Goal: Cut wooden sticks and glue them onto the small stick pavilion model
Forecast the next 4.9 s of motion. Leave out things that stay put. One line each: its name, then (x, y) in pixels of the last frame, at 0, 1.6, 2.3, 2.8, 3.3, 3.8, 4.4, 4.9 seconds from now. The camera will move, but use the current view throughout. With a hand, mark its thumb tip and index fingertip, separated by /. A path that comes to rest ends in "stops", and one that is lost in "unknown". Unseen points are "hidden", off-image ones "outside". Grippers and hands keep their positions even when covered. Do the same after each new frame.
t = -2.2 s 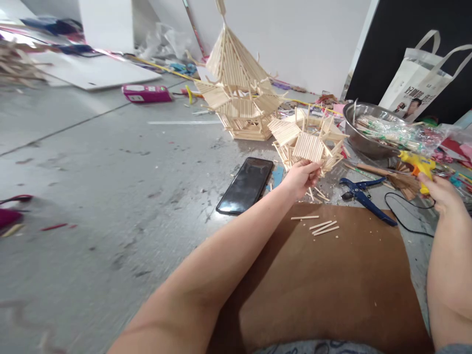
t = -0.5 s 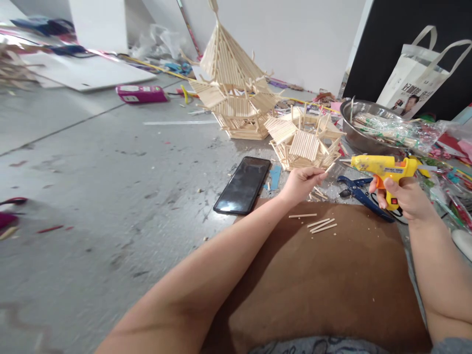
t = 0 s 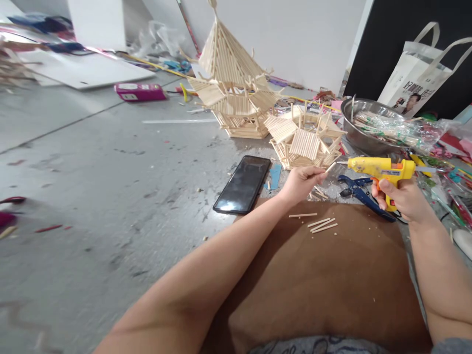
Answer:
yellow hot glue gun: (383, 171) (362, 157) (350, 155) (351, 156) (351, 155) (351, 157) (370, 154) (361, 153)
short wooden stick: (330, 168) (311, 157) (309, 154) (310, 154) (310, 154) (312, 155) (328, 162) (324, 159)
left hand: (326, 177)/(328, 180) (311, 163)/(311, 169) (309, 161)/(309, 168) (310, 162)/(309, 168) (310, 161)/(309, 168) (312, 162)/(312, 170) (326, 161)/(320, 172) (322, 157)/(315, 170)
right hand: (379, 181)/(375, 185) (355, 174)/(359, 177) (340, 169)/(345, 169) (341, 168)/(345, 164) (341, 169)/(343, 162) (341, 171)/(344, 167) (359, 167)/(360, 171) (349, 165)/(354, 173)

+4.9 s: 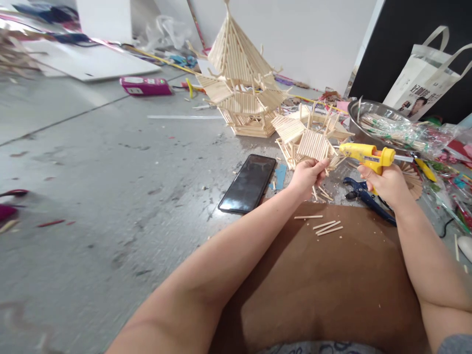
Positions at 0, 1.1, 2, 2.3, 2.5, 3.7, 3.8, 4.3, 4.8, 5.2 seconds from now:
yellow hot glue gun: (370, 156) (360, 157) (359, 159) (361, 157) (363, 156) (359, 155) (360, 155) (361, 155) (363, 156) (365, 157)
right hand: (358, 168)/(362, 176) (350, 168)/(354, 170) (349, 170)/(351, 162) (350, 167)/(352, 167) (352, 166)/(354, 169) (350, 166)/(354, 170) (350, 165)/(353, 170) (350, 166)/(352, 169) (352, 166)/(354, 170) (354, 167)/(357, 172)

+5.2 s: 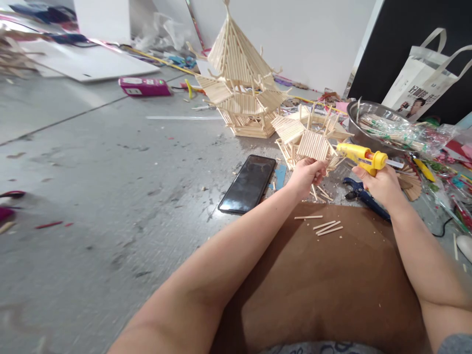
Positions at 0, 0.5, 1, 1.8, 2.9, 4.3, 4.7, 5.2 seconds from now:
right hand: (353, 168)/(357, 173) (351, 168)/(353, 170) (351, 172)/(354, 174) (348, 174)/(352, 175) (347, 174)/(347, 169) (350, 165)/(354, 169) (351, 164)/(354, 168) (350, 165)/(356, 173)

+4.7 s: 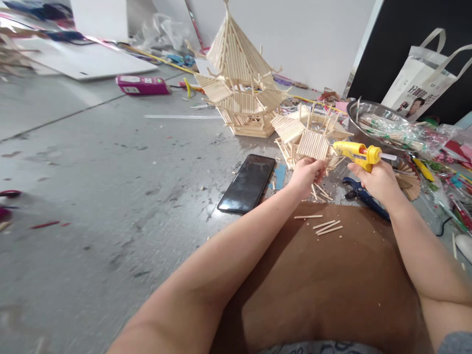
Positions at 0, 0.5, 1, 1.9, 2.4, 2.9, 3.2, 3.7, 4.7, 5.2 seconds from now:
yellow hot glue gun: (359, 153) (361, 154) (375, 156) (420, 172) (429, 178) (422, 189) (419, 193) (424, 196) stops
bunch of short cut sticks: (327, 227) (327, 227) (327, 227) (339, 228) (339, 227) (336, 228) (331, 232) stops
thin cut wooden stick: (308, 216) (308, 216) (308, 216) (308, 216) (308, 216) (308, 216) (308, 216) (308, 216) (321, 212) hidden
left hand: (328, 162)/(322, 169) (327, 161)/(321, 168) (326, 168)/(323, 172) (331, 226)/(326, 228) (330, 230)/(321, 232) (326, 224)/(318, 228) (311, 205)/(306, 207) (314, 215)/(310, 217) (318, 213)/(312, 214) (317, 206)/(313, 208)
right hand: (351, 163)/(354, 168) (350, 164)/(356, 173) (364, 167)/(363, 174) (408, 174)/(397, 175) (420, 174)/(423, 180) (413, 185)/(416, 195) (412, 180)/(417, 184) (338, 201)/(336, 204) (358, 198)/(358, 200) (364, 182)/(361, 183)

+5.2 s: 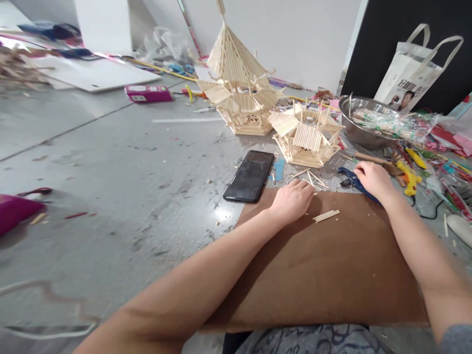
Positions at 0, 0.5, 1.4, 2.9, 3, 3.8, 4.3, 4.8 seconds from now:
bunch of short cut sticks: (326, 215) (327, 215) hidden (305, 181) (305, 181) hidden hidden hidden
clear and green chopstick wrapper: hidden hidden (375, 158) (352, 177) (351, 177) (340, 174) (320, 189) (320, 189)
long wooden chopstick: hidden hidden (380, 156) (355, 174) (354, 174) (412, 160) (370, 171) (357, 174)
long wooden chopstick: hidden hidden (380, 156) (355, 174) (354, 174) (412, 159) (370, 170) (357, 173)
left hand: (312, 193)/(309, 197) (327, 212)/(332, 198) (325, 196)/(329, 191) (337, 190)/(332, 203) (338, 190)/(334, 202) (320, 181)/(313, 188) (313, 176)/(315, 174) (327, 185)/(327, 179)
right hand: (357, 170)/(355, 172) (354, 159)/(350, 159) (379, 160)/(374, 156) (357, 169)/(352, 172) (348, 175)/(342, 178) (449, 148)/(438, 153) (397, 152)/(387, 157) (369, 164)/(363, 167)

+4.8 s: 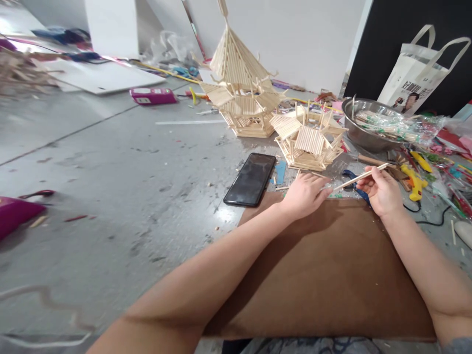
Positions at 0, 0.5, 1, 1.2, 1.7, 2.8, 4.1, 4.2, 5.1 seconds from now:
long wooden chopstick: (361, 178) (357, 160) (347, 155) (346, 155) (346, 156) (346, 181) (327, 189) (326, 186) (317, 177)
long wooden chopstick: (361, 177) (357, 159) (346, 154) (346, 154) (346, 155) (340, 164) (291, 187) stops
left hand: (330, 189)/(330, 183) (323, 180)/(325, 182) (317, 175)/(318, 178) (316, 175)/(319, 177) (316, 175)/(319, 177) (326, 186)/(324, 197) (326, 191)/(326, 176) (326, 188)/(325, 175) (321, 181)/(326, 180)
right hand: (374, 168)/(367, 171) (349, 179)/(345, 174) (323, 169)/(317, 155) (322, 168)/(316, 153) (320, 168)/(315, 155) (344, 177)/(342, 182) (323, 153)/(319, 161) (322, 153)/(319, 160) (321, 156)/(316, 162)

